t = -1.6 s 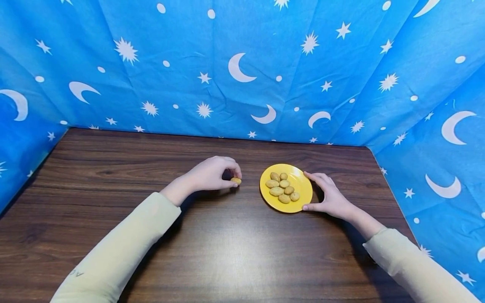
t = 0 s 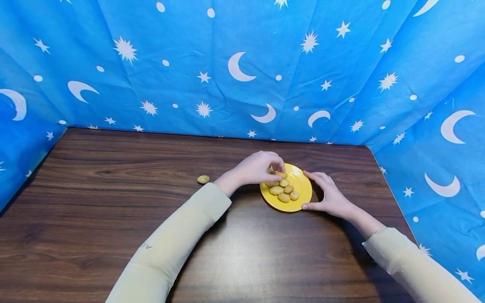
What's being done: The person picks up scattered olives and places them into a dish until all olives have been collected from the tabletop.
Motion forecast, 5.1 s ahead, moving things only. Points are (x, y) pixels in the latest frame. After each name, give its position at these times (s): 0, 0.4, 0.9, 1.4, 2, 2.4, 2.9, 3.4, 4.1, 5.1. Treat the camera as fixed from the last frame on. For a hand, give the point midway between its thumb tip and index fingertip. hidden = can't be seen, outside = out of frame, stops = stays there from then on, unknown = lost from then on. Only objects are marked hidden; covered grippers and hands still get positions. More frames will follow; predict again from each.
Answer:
small yellow-brown olive: (281, 175) (291, 177) (296, 184) (297, 187) stops
left hand: (271, 176) (282, 178) (286, 185) (287, 187) (287, 185) (279, 181) (264, 178) (248, 174) (223, 171) (201, 178)

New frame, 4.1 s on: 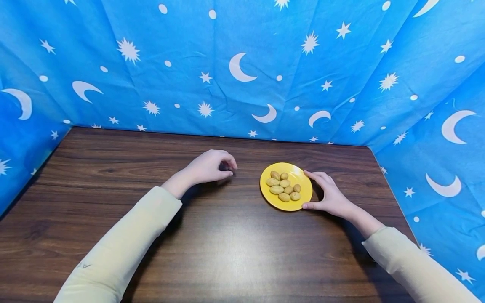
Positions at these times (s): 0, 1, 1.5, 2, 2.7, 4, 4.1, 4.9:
yellow-green olive: (204, 178) (204, 178) (204, 178) (205, 178) (211, 173) (261, 171) (266, 171) (292, 176)
left hand: (224, 171) (203, 177) (198, 178) (198, 178) (205, 174) (254, 171) (258, 172) (284, 176)

